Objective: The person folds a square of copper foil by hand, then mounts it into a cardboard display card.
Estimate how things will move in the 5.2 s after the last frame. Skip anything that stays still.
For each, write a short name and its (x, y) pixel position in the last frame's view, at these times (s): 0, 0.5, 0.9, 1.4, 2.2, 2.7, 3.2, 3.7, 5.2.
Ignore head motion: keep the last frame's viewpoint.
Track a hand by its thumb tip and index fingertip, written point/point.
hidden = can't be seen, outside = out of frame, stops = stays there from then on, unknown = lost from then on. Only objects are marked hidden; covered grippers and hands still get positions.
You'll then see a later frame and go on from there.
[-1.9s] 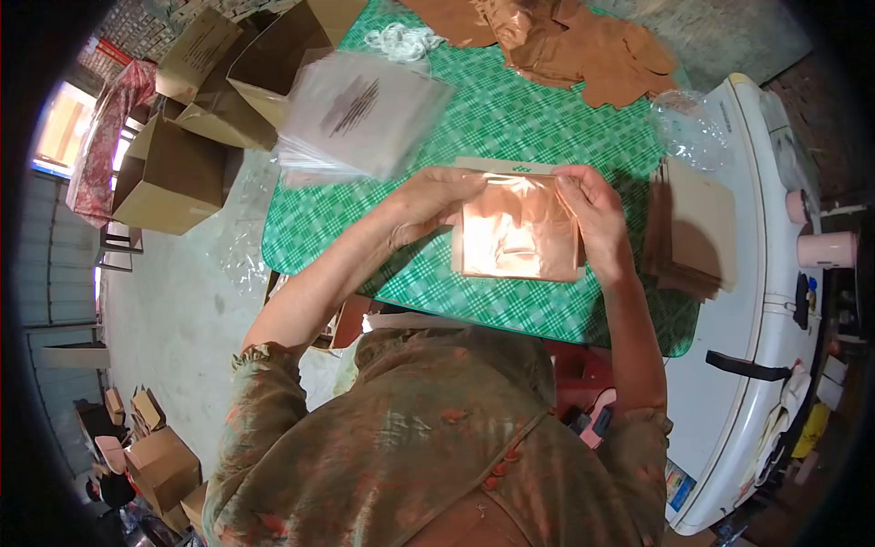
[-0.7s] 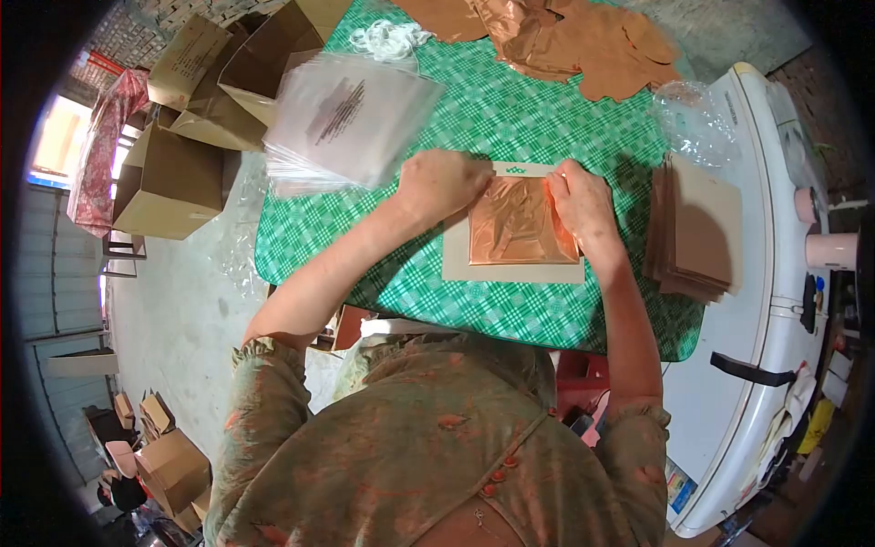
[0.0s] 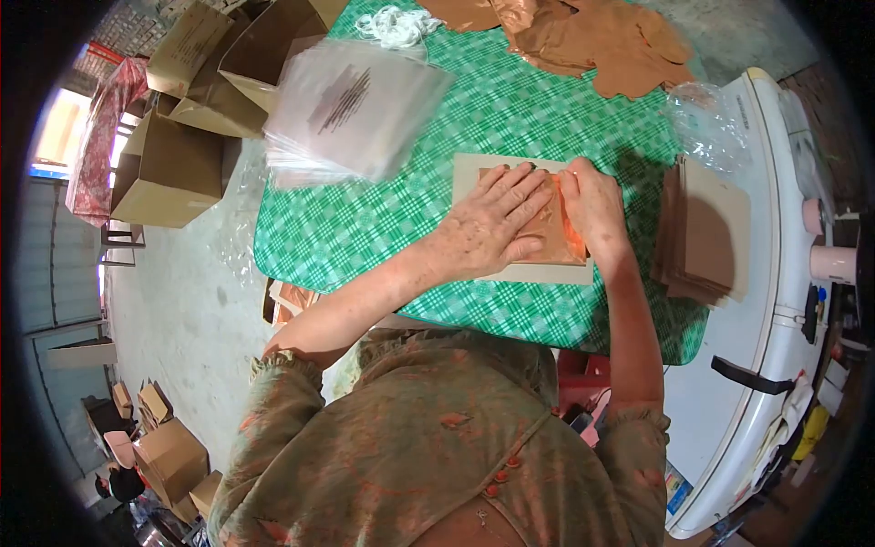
folded copper foil square: (536, 219) (540, 221) (545, 222) (535, 224) (521, 230) (521, 233) (501, 284) (500, 285) (507, 281)
cardboard display card: (524, 219) (524, 219) (524, 219) (524, 219) (521, 223) (521, 224) (492, 282) stops
right hand: (561, 170)/(570, 176) (561, 171)/(570, 177) (573, 174)/(584, 173) (530, 235)/(562, 177) (532, 231)/(562, 176) (533, 229)/(561, 176) (520, 300)/(543, 240) (512, 328)/(541, 269) (555, 295)/(550, 260)

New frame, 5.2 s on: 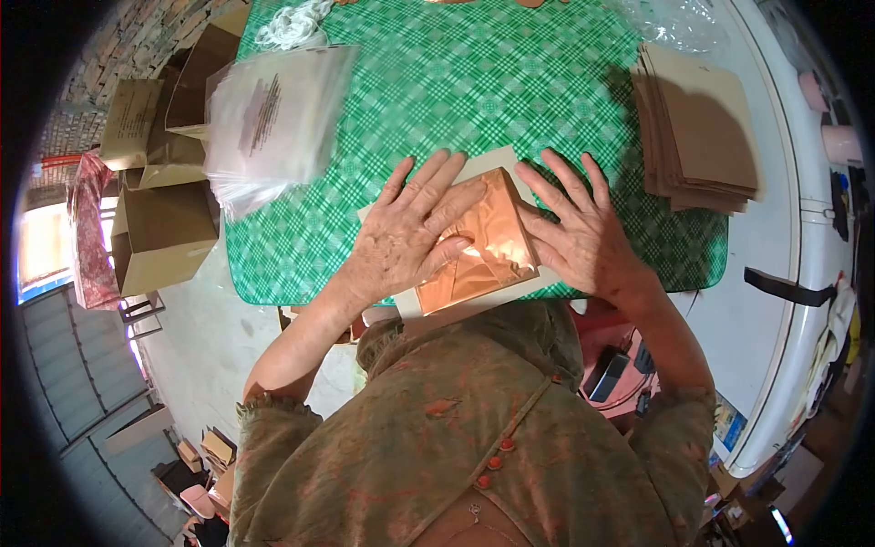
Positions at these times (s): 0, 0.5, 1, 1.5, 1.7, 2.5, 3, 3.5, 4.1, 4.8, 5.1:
right hand: (536, 240)/(516, 203) (536, 253)/(520, 222) (538, 257)/(529, 237) (522, 227)/(518, 197) (501, 231)/(497, 196) (509, 225)/(497, 186) (526, 229)/(522, 180) (542, 233)/(521, 193) (544, 224)/(516, 190) (544, 224)/(529, 203) (534, 227)/(522, 206)

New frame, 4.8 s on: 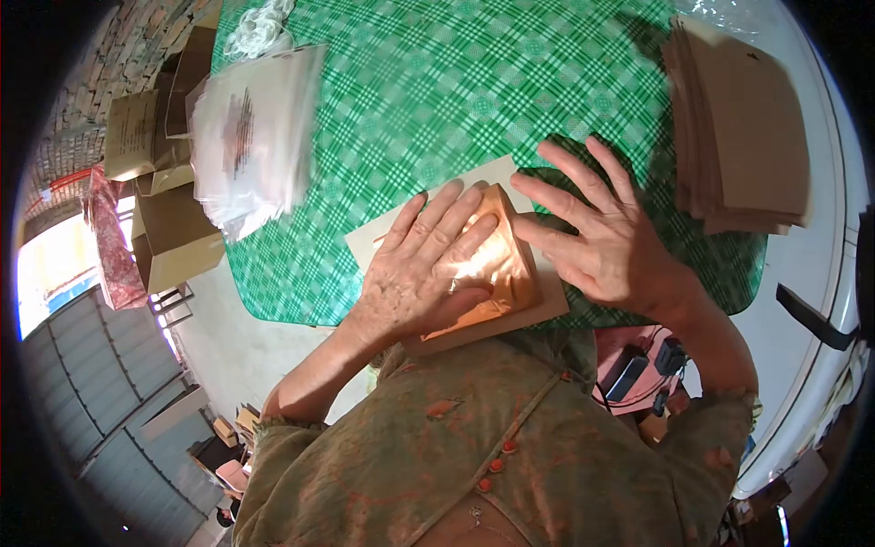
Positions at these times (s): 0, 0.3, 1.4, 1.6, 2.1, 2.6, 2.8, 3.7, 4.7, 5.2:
folded copper foil square: (473, 263) (473, 261) (472, 265) (471, 269) (468, 274) (466, 280) (479, 291) (471, 281) (471, 284) (483, 284)
cardboard display card: (459, 256) (459, 256) (459, 256) (459, 256) (459, 256) (459, 256) (459, 256) (463, 261) (464, 268) (484, 274)
left hand: (485, 297)/(491, 212) (485, 297)/(490, 212) (491, 291)/(490, 211) (490, 289)/(491, 210) (489, 293)/(489, 214) (479, 307)/(477, 227) (467, 315)/(464, 242) (495, 312)/(484, 229) (498, 327)/(490, 241) (494, 324)/(497, 250)
right hand: (550, 249)/(532, 226) (540, 251)/(525, 229) (533, 251)/(520, 227) (520, 235)/(513, 203) (505, 228)/(482, 193) (506, 230)/(482, 193) (512, 222)/(488, 186) (518, 205)/(502, 173) (537, 379)/(541, 362) (502, 331)/(493, 304)

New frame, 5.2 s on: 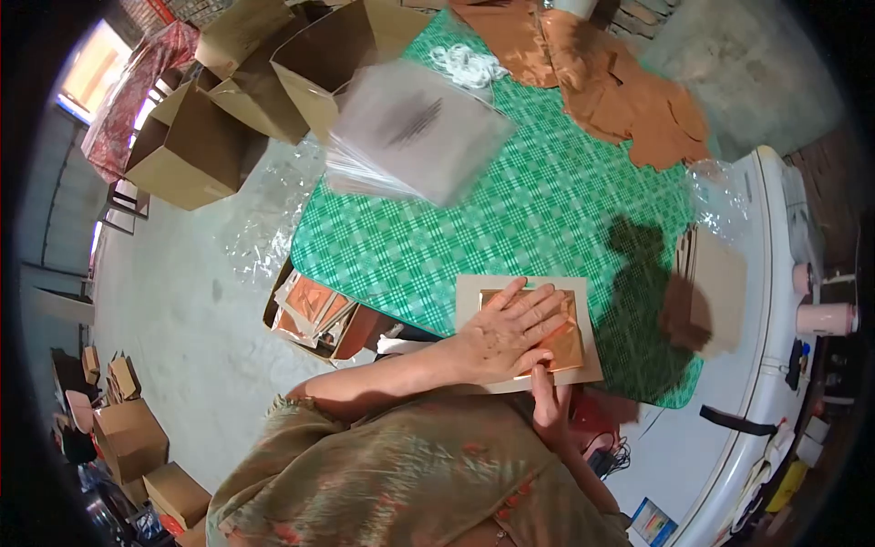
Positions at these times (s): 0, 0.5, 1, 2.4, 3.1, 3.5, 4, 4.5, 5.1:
folded copper foil square: (539, 334) (536, 330) (535, 330) (562, 318) (622, 322) (624, 318) (625, 325) (610, 334) (586, 344)
cardboard display card: (526, 334) (526, 331) (533, 333) (558, 318) (615, 323) (619, 319) (620, 325) (605, 333) (581, 344)
clear plastic bag: hidden hidden (423, 129) (442, 141) (523, 209) (523, 208) (525, 215) stops
left hand: (548, 358)/(562, 313) (544, 352)/(560, 307) (450, 158)/(435, 145) (458, 159)/(451, 155) (557, 268)/(553, 254) (553, 296)/(552, 265) (555, 282)/(554, 268) stops
right hand: (530, 376)/(530, 354) (533, 367)/(553, 332) (536, 369)/(547, 352) (571, 353)/(577, 332) (602, 362)/(620, 346) (608, 355)/(624, 339) (624, 354)/(630, 338) (618, 361)/(621, 342) (606, 364)/(601, 342)

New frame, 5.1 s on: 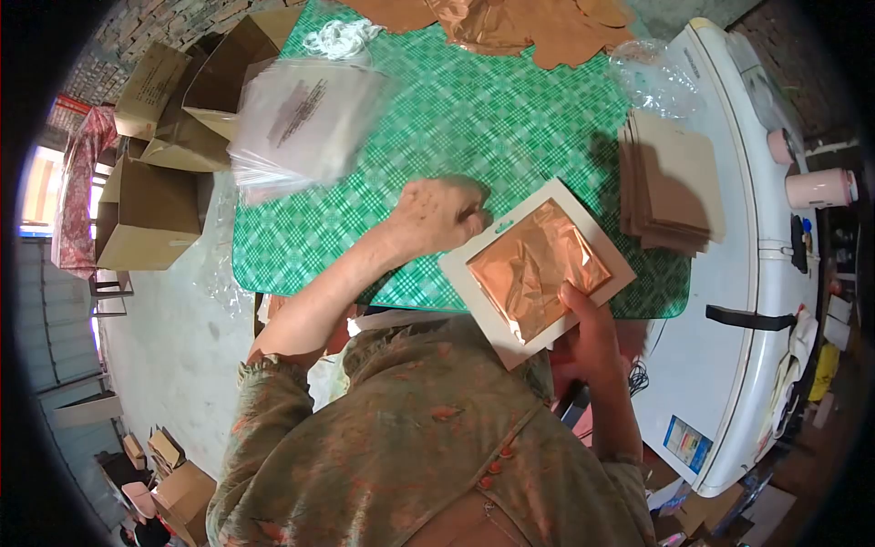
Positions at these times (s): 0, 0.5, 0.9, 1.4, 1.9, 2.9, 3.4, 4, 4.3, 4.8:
folded copper foil square: (539, 271) (536, 288) (529, 283) (530, 277) (525, 278) (510, 273) (503, 256) (474, 243) (434, 251) (416, 232)
cardboard display card: (537, 272) (533, 288) (526, 283) (527, 278) (522, 278) (507, 273) (501, 258) (473, 246) (436, 256) (419, 235)
clear plastic bag: (427, 159) (425, 165) (425, 170) (426, 171) (419, 176) (432, 174) (436, 169) (424, 156) stops
left hand: (477, 214)/(471, 208) (479, 224)/(464, 221) (477, 229)/(466, 226) (479, 233)/(466, 229) (473, 233)/(458, 232) (467, 242)/(467, 235) (485, 239)/(477, 233) (385, 220)/(380, 202) (378, 244)/(384, 227) (337, 223)/(362, 213)
right hand: (565, 288)/(558, 265) (564, 298)/(551, 282) (559, 297)/(549, 274) (558, 292)/(553, 271) (552, 293)/(544, 277) (534, 288)/(532, 268) (520, 281)/(515, 254) (489, 277)/(481, 257) (463, 328)/(447, 308) (653, 78)/(655, 81)

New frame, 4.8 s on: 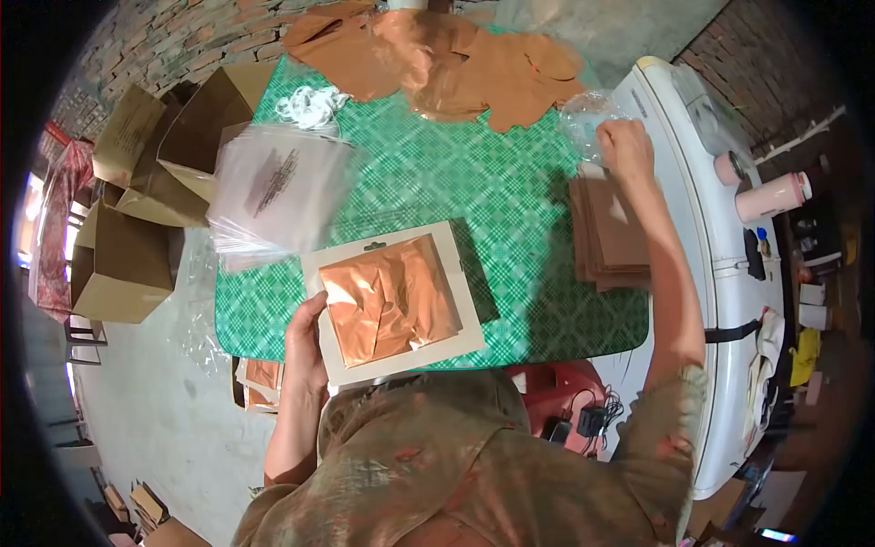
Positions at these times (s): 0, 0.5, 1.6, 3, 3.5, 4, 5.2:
folded copper foil square: (390, 299) (387, 286) (392, 303) (388, 324) (388, 324) (389, 323) (394, 317)
left hand: (317, 295)/(339, 284) (316, 286)/(342, 276) (323, 304)/(351, 292) (354, 351)/(352, 325) (351, 348)/(353, 320) (352, 351)/(358, 320) (366, 374)/(369, 348)
right hand: (600, 131)/(603, 132) (582, 117)/(590, 118) (464, 316)/(465, 296) (379, 350)/(369, 295) (380, 349)/(369, 289) (380, 349)/(371, 290) (384, 353)/(364, 305)

